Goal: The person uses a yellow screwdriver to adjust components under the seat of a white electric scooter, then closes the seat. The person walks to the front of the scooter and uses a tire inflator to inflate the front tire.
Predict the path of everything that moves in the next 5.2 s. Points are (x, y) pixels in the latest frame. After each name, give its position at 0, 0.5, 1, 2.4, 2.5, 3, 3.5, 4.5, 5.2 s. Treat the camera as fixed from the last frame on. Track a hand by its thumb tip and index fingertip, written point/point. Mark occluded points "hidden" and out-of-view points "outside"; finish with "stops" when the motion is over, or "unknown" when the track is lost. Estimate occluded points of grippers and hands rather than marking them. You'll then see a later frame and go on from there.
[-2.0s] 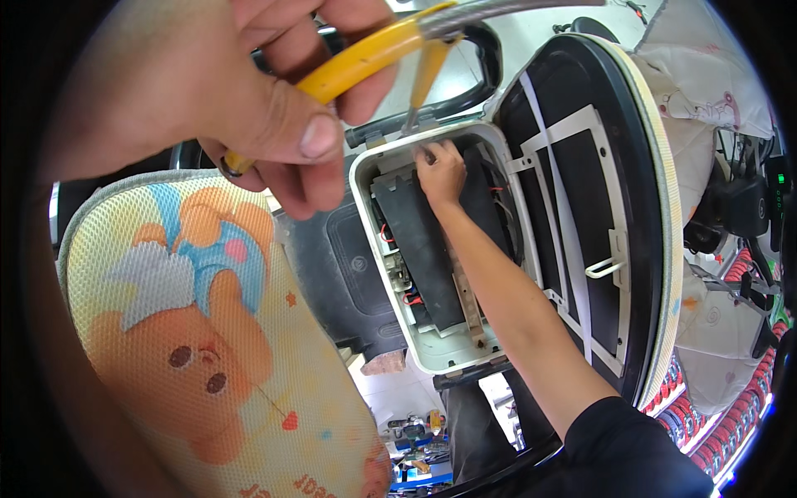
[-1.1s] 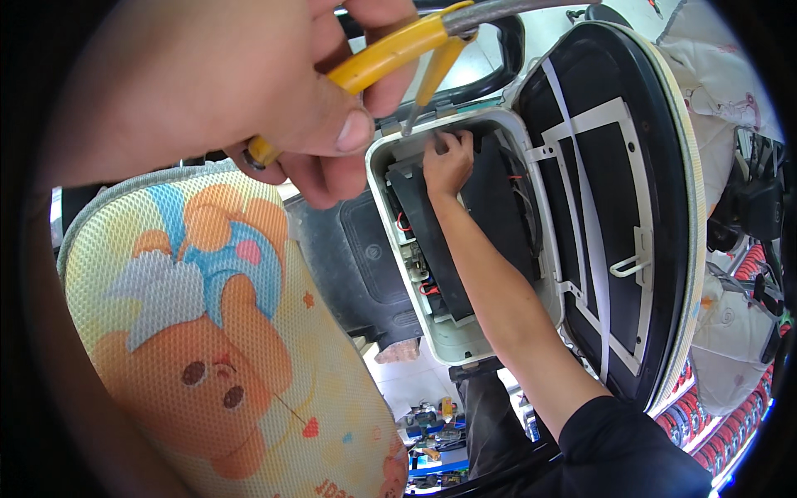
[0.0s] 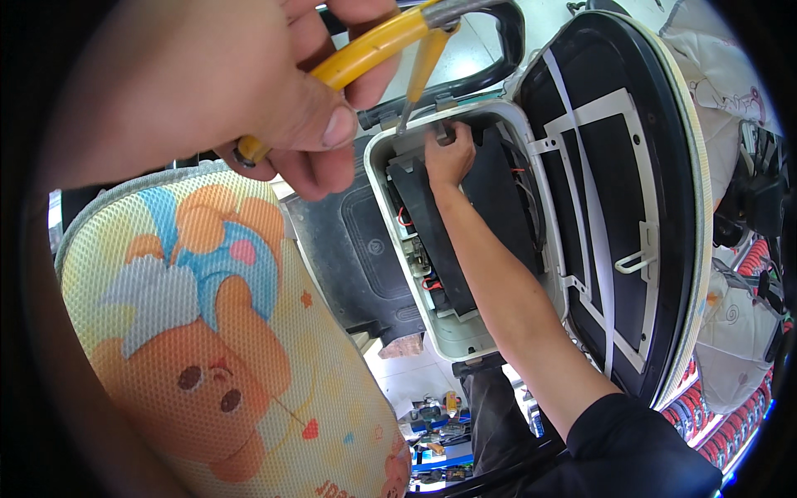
yellow T-handle socket wrench: (413, 30) (410, 41) (411, 38) (405, 46) (407, 45) (405, 46) (404, 50) stops
left hand: (339, 118)/(351, 49) (335, 104)/(348, 41) (325, 105)/(341, 45) (306, 119)/(320, 65) (308, 119)/(322, 65) (312, 120)/(327, 69) (315, 116)/(326, 69) (323, 120)/(335, 80) (322, 118)/(346, 78)

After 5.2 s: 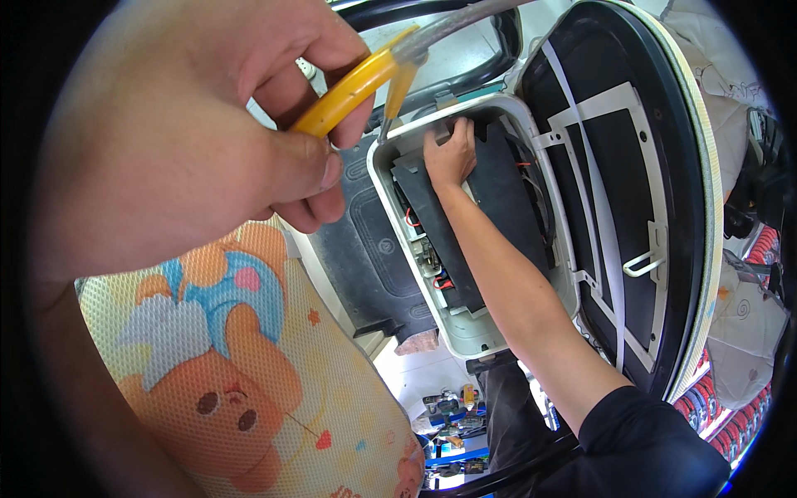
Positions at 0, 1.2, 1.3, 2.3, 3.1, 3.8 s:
yellow T-handle socket wrench: (386, 65) (389, 69) (390, 68) (360, 110) (509, 182) (587, 354)
left hand: (308, 144)/(330, 97) (310, 130)/(328, 93) (310, 132)/(328, 95) (340, 160)/(353, 131) (448, 187)/(431, 185) (674, 243)/(601, 209)
right hand: (433, 125)/(447, 127) (434, 125)/(442, 126) (434, 125)/(442, 126) (434, 121)/(442, 125) (484, 262)/(482, 262) (572, 380)/(575, 375)

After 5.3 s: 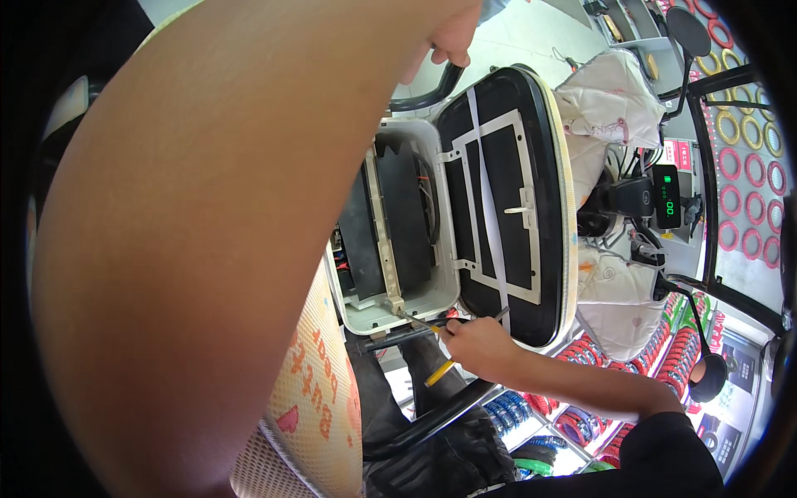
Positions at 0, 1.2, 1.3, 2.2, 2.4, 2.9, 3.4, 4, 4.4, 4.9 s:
yellow T-handle socket wrench: (451, 339) (445, 331) (435, 330) (403, 352) (403, 357) (418, 338) (436, 339) (421, 336) (439, 299) (416, 351)
left hand: (455, 68)/(397, 82) (398, 361)/(392, 367) (385, 363)/(374, 368) (393, 383)/(373, 364) (385, 387)/(363, 391) (389, 356)/(386, 351) (396, 387)/(389, 375) (410, 381)/(399, 375) (427, 275)/(430, 276) (401, 369)/(398, 375)
right hand: (461, 348)/(456, 339) (436, 321)/(432, 329) (455, 349)/(496, 302) (415, 324)/(415, 332) (412, 332)/(414, 334) (427, 349)/(431, 345) (434, 316)/(426, 332) (439, 358)/(436, 350) (437, 306)/(435, 312) (422, 328)/(417, 336)

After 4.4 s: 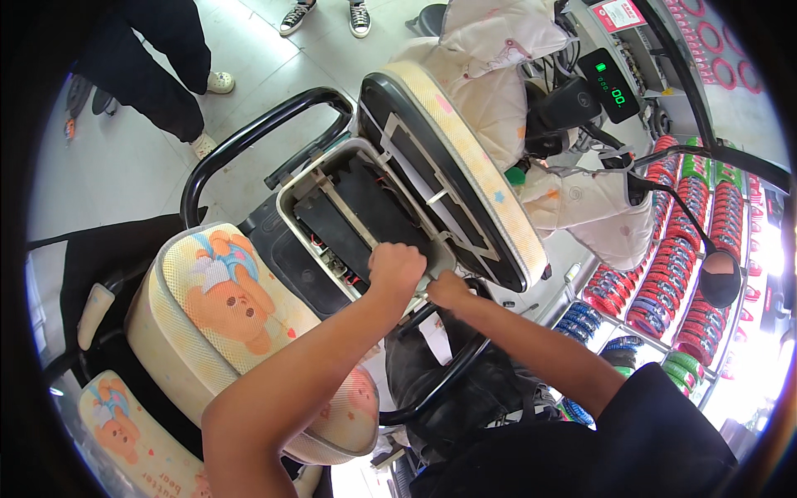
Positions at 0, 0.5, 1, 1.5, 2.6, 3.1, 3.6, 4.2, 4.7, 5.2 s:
yellow T-handle socket wrench: (426, 280) (429, 326) (421, 307) (426, 285) (341, 185) (319, 153) (338, 142) (292, 161) (301, 169) (297, 169)
left hand: (401, 272)/(405, 270) (420, 345)/(420, 350) (400, 336)/(402, 329) (402, 269)/(400, 258) (238, 125)/(225, 144) (240, 122)/(230, 141) (297, 180)/(296, 166) (266, 174)/(265, 171) (285, 191)/(283, 186) (279, 176)/(276, 165)
right hand: (431, 283)/(435, 287) (428, 305)/(427, 312) (430, 336)/(437, 313) (429, 293)/(438, 293) (345, 163)/(340, 161) (330, 157)/(334, 155) (335, 124)/(307, 152) (296, 180)/(298, 179) (300, 153)/(294, 165) (307, 172)/(306, 166)

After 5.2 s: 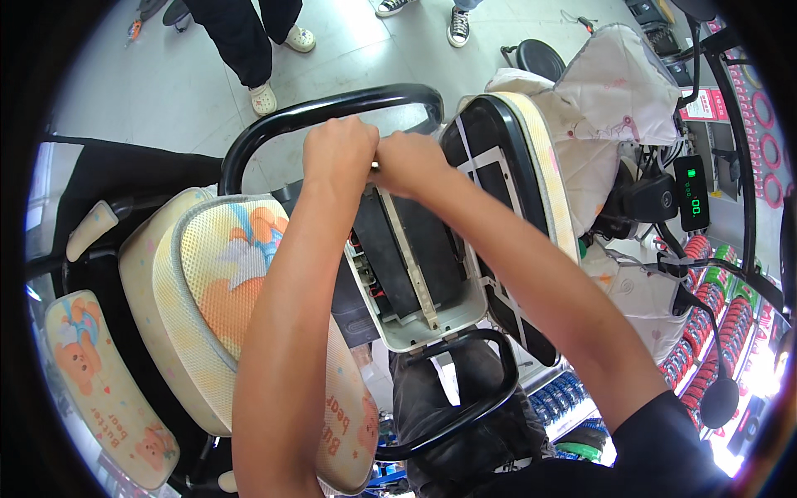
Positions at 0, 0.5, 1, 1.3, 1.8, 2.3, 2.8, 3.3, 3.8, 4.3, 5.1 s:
yellow T-handle socket wrench: (375, 164) (379, 187) (364, 149) (390, 180) (382, 167) (406, 205) (413, 158) (401, 166) (395, 173) stops
left hand: (353, 164)/(353, 151) (355, 173)/(341, 152) (355, 217)/(336, 208) (334, 209)/(338, 213) (344, 186)/(355, 188) (366, 152)/(362, 145) (351, 83)/(328, 88) (299, 62)/(269, 83) (288, 66)/(278, 114) (299, 64)/(280, 89) (307, 57)/(288, 81)
right hand: (384, 171)/(384, 164) (374, 166)/(378, 162) (356, 164)/(355, 165) (365, 172)/(362, 168) (393, 163)/(414, 145) (382, 173)/(394, 181) (416, 166)/(422, 167) (416, 171)/(410, 165) (422, 161)/(410, 158) (424, 165)/(406, 165) (410, 167)/(404, 165)

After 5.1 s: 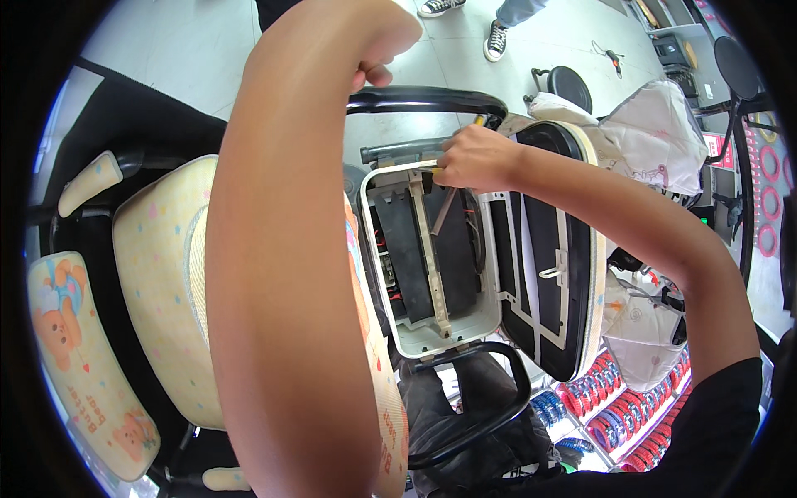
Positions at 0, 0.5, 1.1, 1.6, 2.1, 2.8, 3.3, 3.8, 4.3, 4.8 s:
yellow T-handle socket wrench: (448, 181) (429, 170) (435, 153) (427, 168) (400, 198) (529, 161) (464, 76) (494, 92) (478, 83) (549, 338)
left hand: (407, 37)/(366, 58) (404, 36)/(358, 60) (406, 35)/(360, 59) (403, 40)/(359, 64) (410, 40)/(375, 65) (547, 117)/(529, 139) (495, 28)/(489, 50) (505, 33)/(501, 52) (509, 31)/(501, 53) (570, 285)/(562, 295)
right hand: (460, 175)/(454, 172) (439, 177)/(441, 174) (419, 158)/(426, 177) (402, 152)/(423, 169) (417, 147)/(417, 162) (557, 149)/(489, 129) (415, 257)/(435, 248) (419, 255)/(436, 247) (432, 244)/(443, 240) (528, 318)/(572, 252)

